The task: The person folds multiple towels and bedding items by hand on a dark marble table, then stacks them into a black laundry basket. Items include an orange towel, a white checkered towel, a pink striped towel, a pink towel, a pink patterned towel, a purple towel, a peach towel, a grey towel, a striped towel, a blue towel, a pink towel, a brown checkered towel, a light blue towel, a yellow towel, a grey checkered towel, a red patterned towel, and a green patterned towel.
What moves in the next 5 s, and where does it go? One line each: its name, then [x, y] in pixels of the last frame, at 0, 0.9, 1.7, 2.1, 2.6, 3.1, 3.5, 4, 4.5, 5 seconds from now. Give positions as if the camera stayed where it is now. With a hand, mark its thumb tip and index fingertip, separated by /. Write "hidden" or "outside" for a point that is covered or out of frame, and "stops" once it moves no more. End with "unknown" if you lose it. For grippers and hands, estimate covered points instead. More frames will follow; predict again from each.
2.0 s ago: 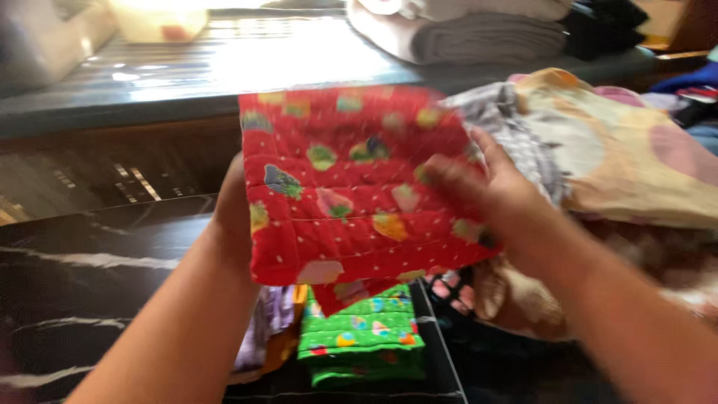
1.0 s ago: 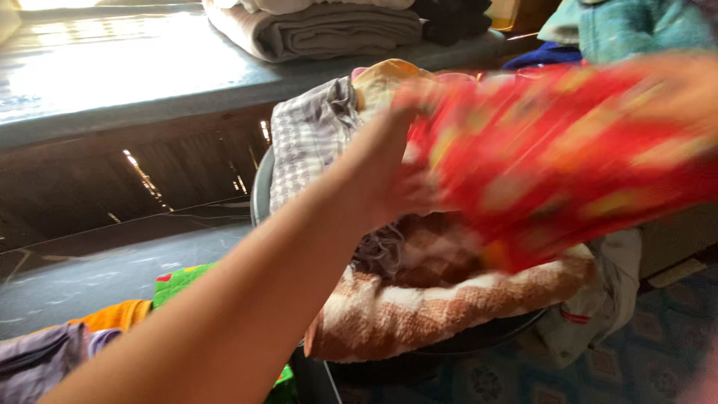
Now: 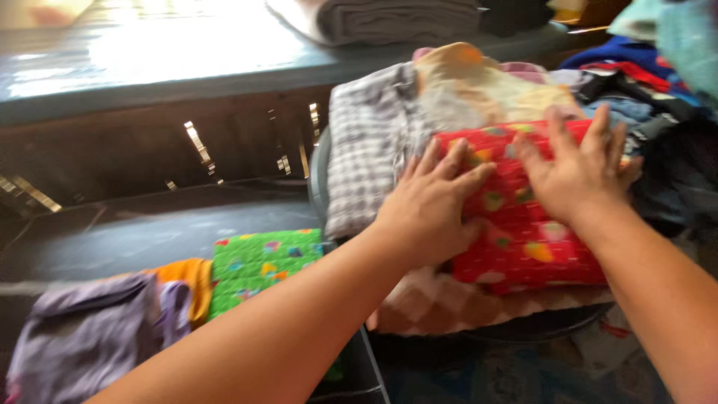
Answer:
red strawberry-print quilted towel: [518, 208] [504, 230] stops
green patterned quilted towel: [264, 273] [281, 307] [410, 211] [387, 219] [401, 196] stops
bundle of purple and pink towels: [88, 337] [88, 337] [88, 337] [88, 337] [88, 337] [128, 318] [139, 257] [135, 304] [148, 272] [140, 245]
left hand: [482, 223]/[486, 157] [263, 310]/[249, 301] [410, 195]/[375, 123] [397, 219]/[377, 160] [228, 224]/[209, 192] [136, 331]/[114, 351] [100, 318]/[124, 341] [134, 353]/[134, 362] [126, 335]/[139, 342] [120, 271]/[89, 277]
right hand: [514, 142]/[551, 105] [302, 295]/[309, 301] [425, 157]/[462, 92] [393, 201]/[416, 143] [302, 151]/[311, 94] outside/[115, 326] [173, 229]/[181, 234] [171, 361]/[145, 304] [201, 222]/[198, 225] [165, 202]/[175, 208]

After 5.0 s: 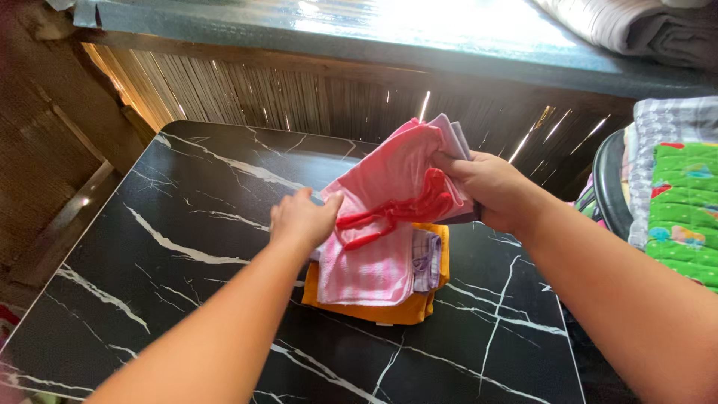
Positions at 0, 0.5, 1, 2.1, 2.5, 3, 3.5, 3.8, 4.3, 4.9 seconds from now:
green patterned quilted towel: [684, 215] [684, 215] [684, 215] outside outside [710, 257] outside stops
bundle of purple and pink towels: [402, 185] [412, 180] [644, 185] outside hidden hidden hidden hidden hidden hidden
pink striped towel: [365, 269] [365, 269] [365, 269] [365, 269] [365, 269] [377, 261] [391, 262] [415, 259] [409, 230] [504, 186]
white and lavender checkered towel: [425, 260] [425, 260] [425, 260] [425, 260] [425, 260] [425, 260] [425, 260] [425, 260] [377, 239] [482, 208]
orange towel: [387, 305] [387, 305] [387, 305] [387, 305] [387, 305] [387, 305] [387, 305] [387, 305] [387, 305] [405, 266]
left hand: [339, 198]/[304, 193] [342, 169]/[385, 164] [555, 131]/[556, 132] outside [448, 195]/[431, 180] [350, 247]/[329, 226] [354, 242]/[333, 239] [406, 216]/[410, 225] [355, 231]/[351, 222] [369, 243]/[356, 253]
right hand: [438, 154]/[425, 160] [429, 174]/[424, 178] [598, 174]/[565, 164] outside outside [682, 246]/[681, 195] [563, 206]/[567, 132] [400, 254]/[387, 233] [398, 207]/[392, 201] [476, 167]/[472, 174]

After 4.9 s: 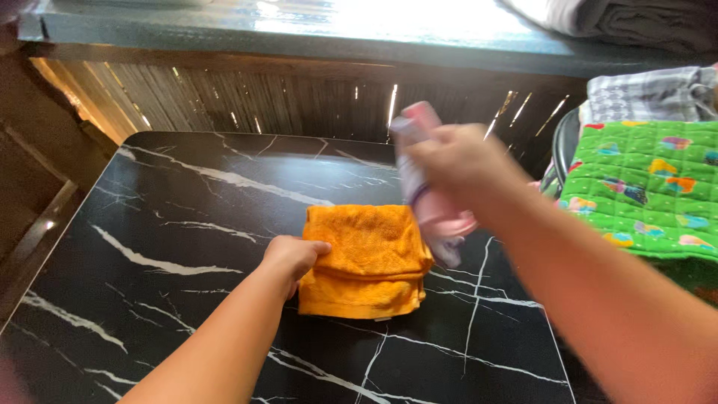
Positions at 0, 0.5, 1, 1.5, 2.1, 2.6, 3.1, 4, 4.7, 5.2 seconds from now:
green patterned quilted towel: [645, 196] [645, 196] [645, 196] [645, 196] [645, 196] [645, 196] outside outside stops
pink striped towel: [435, 174] [375, 237] [427, 175] outside outside outside outside stops
white and lavender checkered towel: [424, 196] [431, 252] [544, 217] outside outside outside stops
orange towel: [365, 260] [371, 282] [416, 249] outside [673, 81] outside stops
left hand: [331, 240]/[321, 251] [349, 231]/[321, 249] [373, 190]/[391, 196] [689, 1]/outside outside outside/[696, 110] outside/[678, 164] outside outside outside
right hand: [421, 155]/[420, 162] [408, 242]/[439, 230] [466, 178]/[454, 168] outside outside outside outside outside outside outside

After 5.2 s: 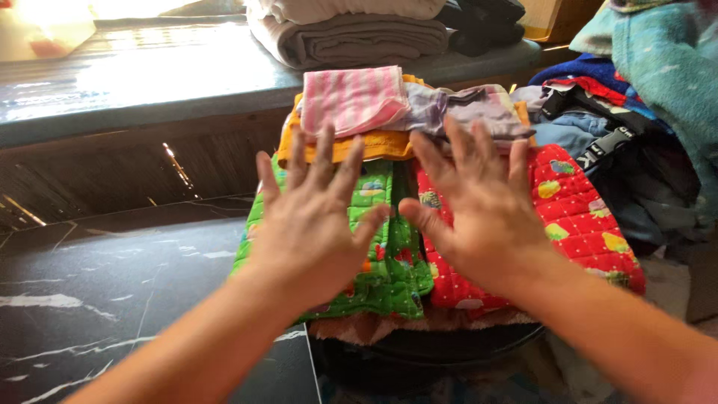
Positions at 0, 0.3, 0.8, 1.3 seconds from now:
left hand: [386, 204]/[355, 132] [394, 238]/[370, 180] stops
right hand: [412, 211]/[420, 138] [407, 240]/[408, 183] stops

